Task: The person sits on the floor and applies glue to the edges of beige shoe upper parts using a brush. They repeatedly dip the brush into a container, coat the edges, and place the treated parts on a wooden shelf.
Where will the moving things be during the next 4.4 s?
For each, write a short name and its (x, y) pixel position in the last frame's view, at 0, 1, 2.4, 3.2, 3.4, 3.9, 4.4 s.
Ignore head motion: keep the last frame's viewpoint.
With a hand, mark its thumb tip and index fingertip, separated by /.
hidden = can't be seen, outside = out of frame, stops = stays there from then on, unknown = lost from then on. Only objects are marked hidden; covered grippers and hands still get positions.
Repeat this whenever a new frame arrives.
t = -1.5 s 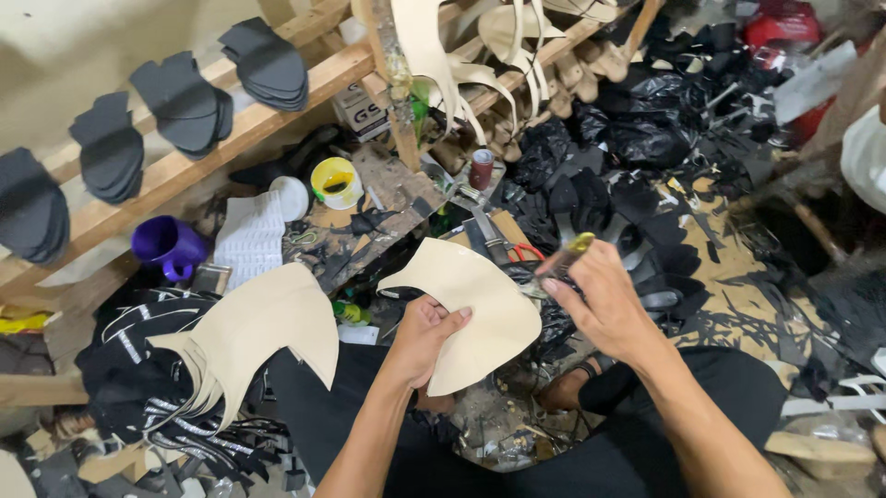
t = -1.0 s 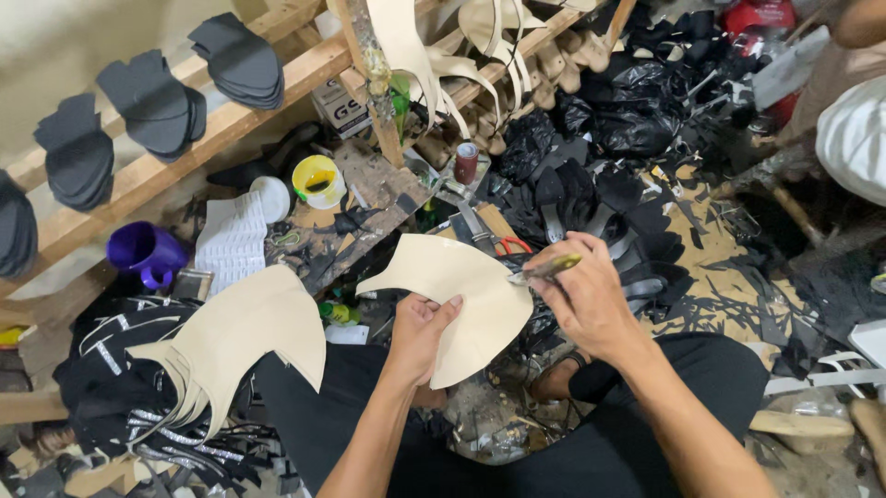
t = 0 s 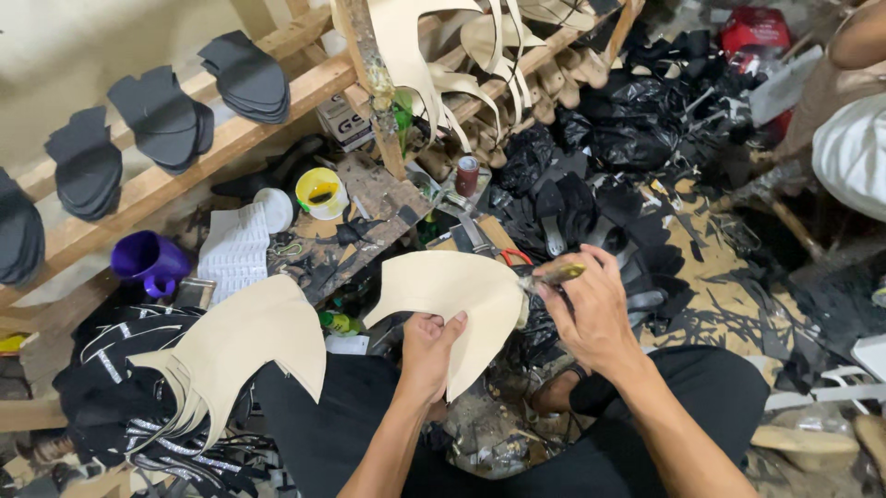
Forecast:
beige shoe upper piece: (464, 293) (412, 282) (394, 284) (388, 280) (389, 278) (391, 275) (409, 245)
glue brush with yellow-tipped handle: (554, 275) (501, 287) (517, 215) (515, 150) (513, 145) (502, 146) (457, 138)
glue tub with black plastic bag: hidden (494, 306) (510, 253) (514, 199) (512, 196) (501, 197) (461, 194)
left hand: (463, 315)/(461, 298) (411, 306)/(408, 288) (395, 308)/(397, 287) (384, 306)/(385, 285) (385, 305)/(386, 283) (385, 301)/(389, 281) (373, 240)/(398, 220)
right hand: (539, 287)/(538, 277) (494, 328)/(511, 262) (511, 281)/(528, 185) (509, 228)/(531, 105) (508, 226)/(527, 102) (500, 221)/(515, 95) (461, 215)/(468, 85)

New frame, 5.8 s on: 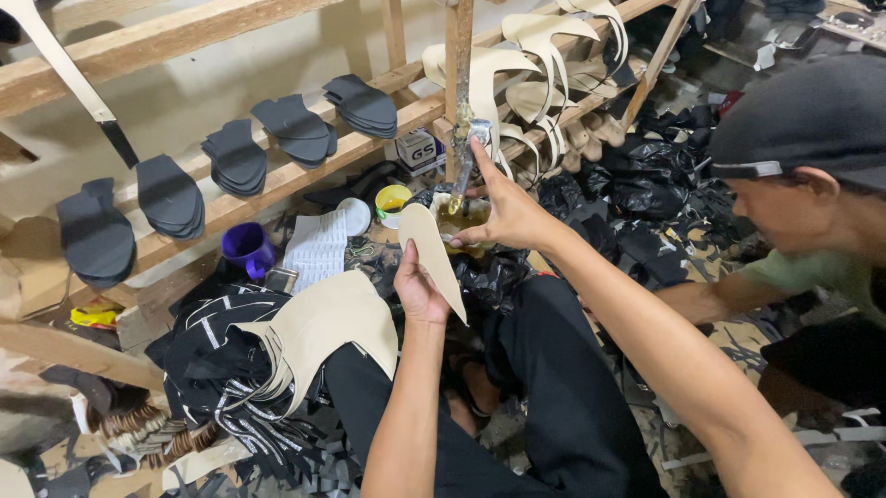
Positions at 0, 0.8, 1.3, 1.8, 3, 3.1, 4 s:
beige shoe upper piece: (432, 252) (440, 251) (435, 262) (417, 288) (467, 315) (490, 317) (549, 296)
glue brush with yellow-tipped handle: (464, 169) (466, 180) (469, 183) (456, 212) (463, 208) (491, 210) (592, 252)
glue tub with black plastic bag: (461, 221) (467, 223) (467, 228) (453, 238) (429, 237) (427, 226) (427, 226)
left hand: (408, 245)/(420, 230) (417, 243)/(429, 227) (411, 254)/(425, 238) (394, 284)/(410, 271) (444, 300)/(461, 294) (464, 300)/(479, 297) (496, 324)/(501, 319)
right hand: (452, 246)/(477, 134) (469, 248)/(474, 145) (473, 251)/(477, 153) (461, 265)/(460, 183) (447, 244)/(473, 187) (477, 235)/(497, 190) (572, 296)/(597, 241)

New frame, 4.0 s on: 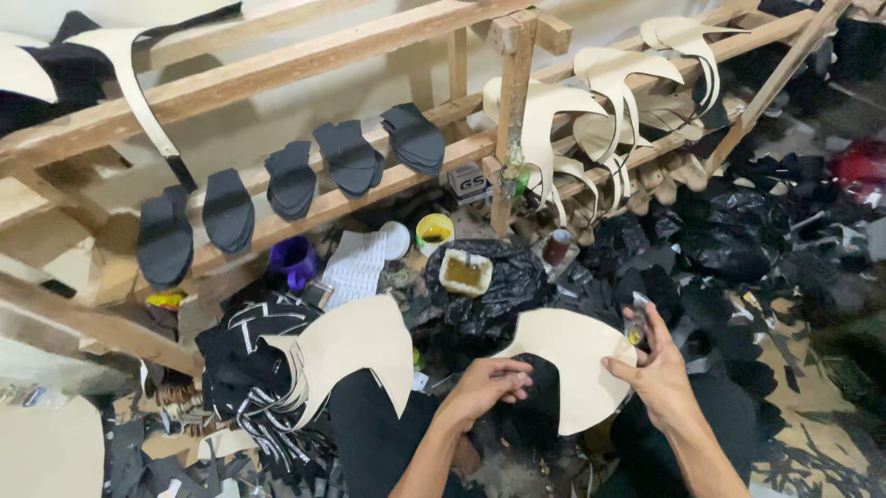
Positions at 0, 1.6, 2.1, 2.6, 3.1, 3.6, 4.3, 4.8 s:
beige shoe upper piece: (581, 357) (560, 389) (560, 377) (560, 367) (538, 348) (460, 300) (402, 281) (403, 274)
glue brush with yellow-tipped handle: (637, 318) (595, 359) (583, 339) (571, 319) (559, 286) (545, 254) (476, 259) (486, 254)
right hand: (605, 363)/(646, 306) (573, 387)/(611, 334) unknown

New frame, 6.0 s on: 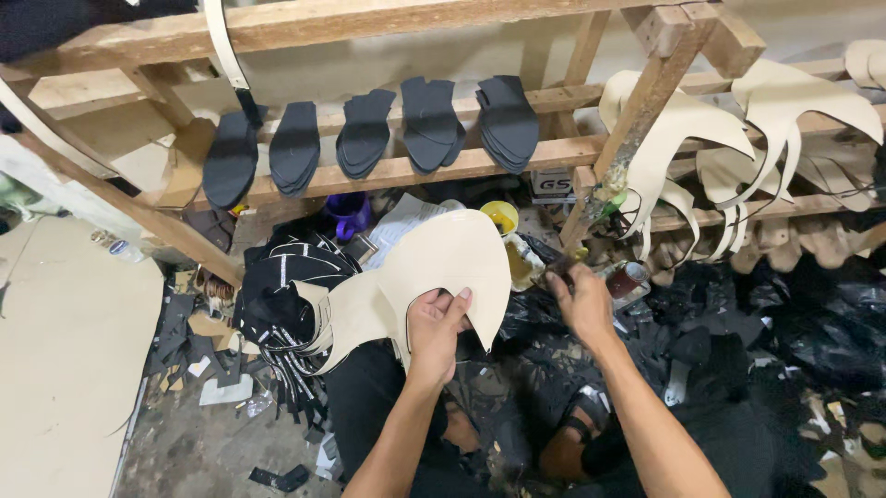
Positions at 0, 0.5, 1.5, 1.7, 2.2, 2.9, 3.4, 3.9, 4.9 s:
beige shoe upper piece: (450, 260) (476, 264) (465, 256) (467, 252) (466, 248) (465, 244) (478, 248) (573, 250) (547, 335)
glue brush with yellow-tipped handle: (545, 255) (597, 271) (588, 294) (580, 303) (604, 315) (593, 331) (650, 293) (650, 223) (661, 293)
left hand: (466, 292)/(468, 286) (489, 303)/(488, 305) (487, 291)/(480, 317) (490, 288)/(482, 292) (507, 289)/(493, 268) (500, 283)/(486, 267) (510, 292)/(496, 280) (488, 316)/(480, 302) (539, 319)/(552, 306)
right hand: (550, 270)/(559, 269) (572, 270)/(574, 258) (562, 302)/(562, 291) (563, 308)/(562, 299) (575, 315)/(576, 303) (562, 333)/(562, 322) (601, 296)/(604, 273) (602, 277)/(644, 204) (645, 302)/(658, 285)

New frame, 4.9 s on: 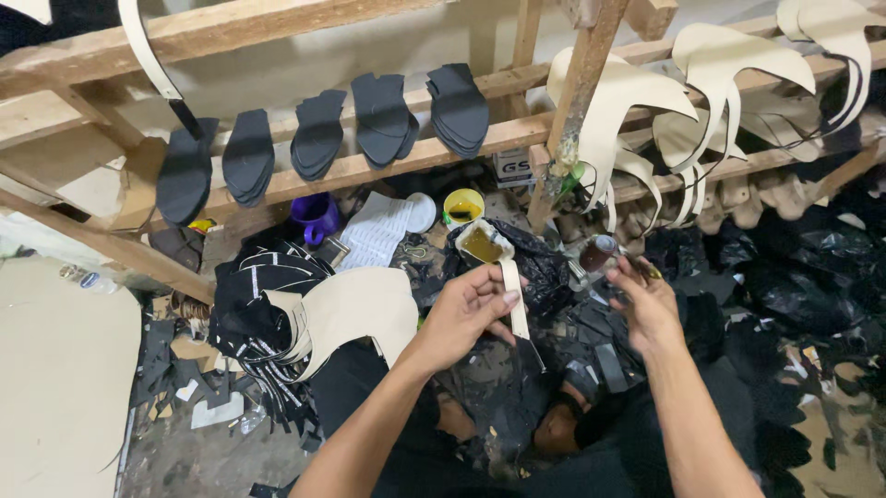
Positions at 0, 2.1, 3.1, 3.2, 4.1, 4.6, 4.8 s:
beige shoe upper piece: (518, 311) outside outside outside outside stops
glue brush with yellow-tipped handle: (630, 260) (613, 323) (612, 318) (612, 318) (611, 316) (605, 317) (601, 318)
left hand: (508, 297)/(520, 283) outside (269, 39)/outside (253, 31)/outside outside (168, 11)/outside (191, 18)/outside
right hand: (615, 270)/(627, 253) (588, 314)/(581, 304) (591, 311)/(584, 302) (594, 310)/(587, 302) (593, 309)/(586, 302) (585, 311)/(579, 304) (580, 313)/(574, 306)

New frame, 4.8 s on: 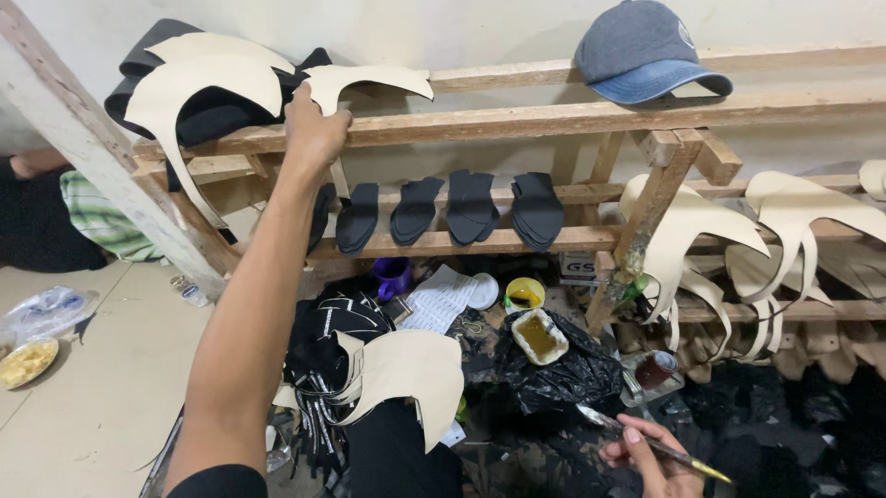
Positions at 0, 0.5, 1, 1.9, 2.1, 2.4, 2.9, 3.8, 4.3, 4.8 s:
glue brush with yellow-tipped handle: (653, 443) (549, 441) (513, 458) outside (484, 496) (485, 496) (484, 494) outside outside outside
bunch of red scissors, knife and sharpening stone: hidden hidden outside outside outside outside outside outside outside (467, 325)
left hand: (347, 115)/(315, 81) (548, 456)/(568, 434) (523, 455)/(530, 444) outside/(507, 490) (495, 497)/(504, 488) outside/(502, 490) (490, 497)/(496, 490) outside outside outside
right hand: (630, 431)/(624, 422) (552, 452)/(553, 431) outside outside outside outside outside outside outside (474, 354)/(478, 343)

